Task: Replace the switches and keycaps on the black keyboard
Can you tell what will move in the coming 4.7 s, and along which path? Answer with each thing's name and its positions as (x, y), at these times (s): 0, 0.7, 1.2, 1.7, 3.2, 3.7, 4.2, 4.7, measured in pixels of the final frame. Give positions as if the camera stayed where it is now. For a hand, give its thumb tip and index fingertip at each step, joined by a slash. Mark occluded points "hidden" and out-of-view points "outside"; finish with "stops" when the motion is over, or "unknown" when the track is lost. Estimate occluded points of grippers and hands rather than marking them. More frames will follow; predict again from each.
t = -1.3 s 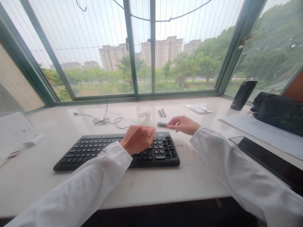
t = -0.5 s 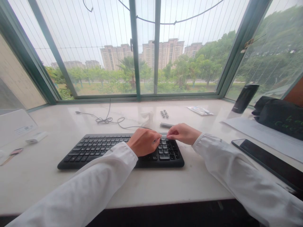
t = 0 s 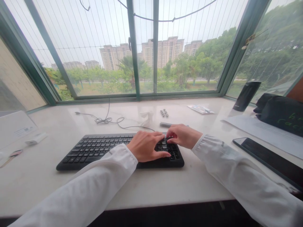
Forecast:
dark gray keycap and switch puller: (167, 125) (167, 125) (167, 125) (167, 125) (167, 125) (168, 125) (183, 109) (177, 119)
left hand: (170, 155)/(166, 137) (172, 157)/(165, 138) (169, 154)/(166, 138) (164, 141)/(162, 138) (160, 139)/(156, 136) (158, 138)/(154, 136) stops
right hand: (168, 142)/(168, 139) (168, 141)/(167, 139) (168, 138)/(168, 135) (167, 137)/(168, 135) (174, 123)/(177, 119) (174, 126)/(175, 125) (173, 114)/(175, 117) (166, 129)/(169, 127)

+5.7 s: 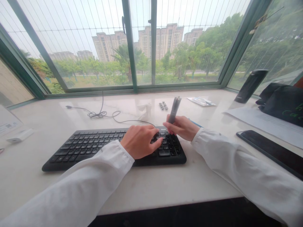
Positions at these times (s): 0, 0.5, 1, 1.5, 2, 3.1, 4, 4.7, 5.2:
dark gray keycap and switch puller: (174, 111) (175, 112) (174, 113) (176, 109) (177, 109) (177, 112) (184, 105) (177, 115) (170, 123)
left hand: (162, 138)/(159, 131) (161, 138)/(159, 132) (160, 138)/(159, 132) (152, 136)/(163, 133) (152, 134)/(163, 131) (165, 135)/(164, 132) (168, 131)/(163, 124) (171, 123)/(164, 125) (163, 126)/(156, 124)
right hand: (163, 124)/(169, 129) (165, 120)/(168, 130) (164, 123)/(169, 131) (167, 115)/(170, 126) (167, 116)/(169, 126) (173, 117)/(179, 122) (172, 112)/(174, 123) (179, 116)/(173, 114) (166, 130)/(171, 129)

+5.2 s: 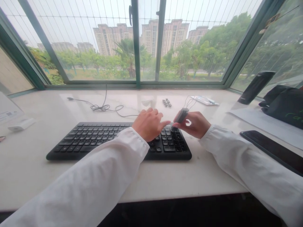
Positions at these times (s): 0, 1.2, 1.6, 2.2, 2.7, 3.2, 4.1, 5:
dark gray keycap and switch puller: (181, 117) (177, 114) (179, 117) (186, 113) (179, 118) (178, 125) (179, 115) (175, 112)
left hand: (169, 122)/(161, 120) (176, 135)/(162, 128) (178, 149)/(165, 129) stops
right hand: (173, 125)/(176, 125) (171, 123)/(173, 123) (172, 127)/(174, 124) (176, 121)/(177, 119) (172, 128)/(174, 124) (171, 134)/(172, 129) (172, 124)/(175, 123) (169, 118)/(175, 121)

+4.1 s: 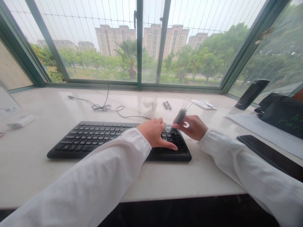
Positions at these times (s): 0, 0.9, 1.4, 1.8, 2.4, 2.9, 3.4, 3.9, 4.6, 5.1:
dark gray keycap and switch puller: (180, 117) (176, 115) (174, 114) (175, 116) (180, 122) (182, 128) (185, 126) (183, 134) (183, 128) (184, 125)
right hand: (173, 126)/(176, 125) (170, 120)/(175, 123) (169, 120)/(176, 124) (170, 115)/(178, 124) (172, 130)/(175, 128) (173, 134)/(174, 131) (175, 132)/(176, 131) (174, 136)/(175, 133) (173, 133)/(175, 131) (173, 131)/(176, 129)

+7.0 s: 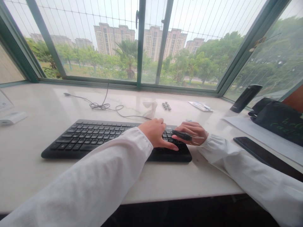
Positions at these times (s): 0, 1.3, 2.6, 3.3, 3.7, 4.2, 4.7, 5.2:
dark gray keycap and switch puller: (182, 135) (181, 112) (179, 112) (178, 111) (178, 111) (178, 113) (179, 112) (181, 111)
left hand: (180, 151)/(164, 132) (174, 135)/(172, 133) (167, 129)/(177, 135) (167, 129)/(173, 135) (173, 131)/(176, 132) (169, 132)/(174, 136) (171, 133)/(172, 139) (173, 128)/(173, 125)
right hand: (173, 137)/(176, 134) (176, 114)/(177, 119) (177, 112)/(173, 119) (175, 113)/(172, 120) (176, 112)/(173, 120) (176, 113)/(174, 120) stops

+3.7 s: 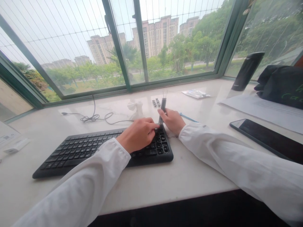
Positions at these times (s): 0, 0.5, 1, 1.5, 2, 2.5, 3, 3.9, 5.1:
dark gray keycap and switch puller: (162, 108) (162, 109) (162, 109) (162, 108) (162, 114) (166, 116) (167, 116) (167, 115) (160, 118)
left hand: (154, 131)/(160, 131) (149, 134)/(158, 136) (151, 133)/(156, 139) (152, 129)/(154, 124) (166, 156)/(153, 130) (166, 155)/(151, 136) stops
right hand: (158, 110)/(160, 117) (158, 110)/(161, 118) (158, 110)/(161, 118) (156, 112)/(160, 118) (153, 121)/(161, 123) (154, 122)/(165, 124) (158, 120)/(166, 123) (157, 119)/(166, 124) (152, 132)/(157, 126)

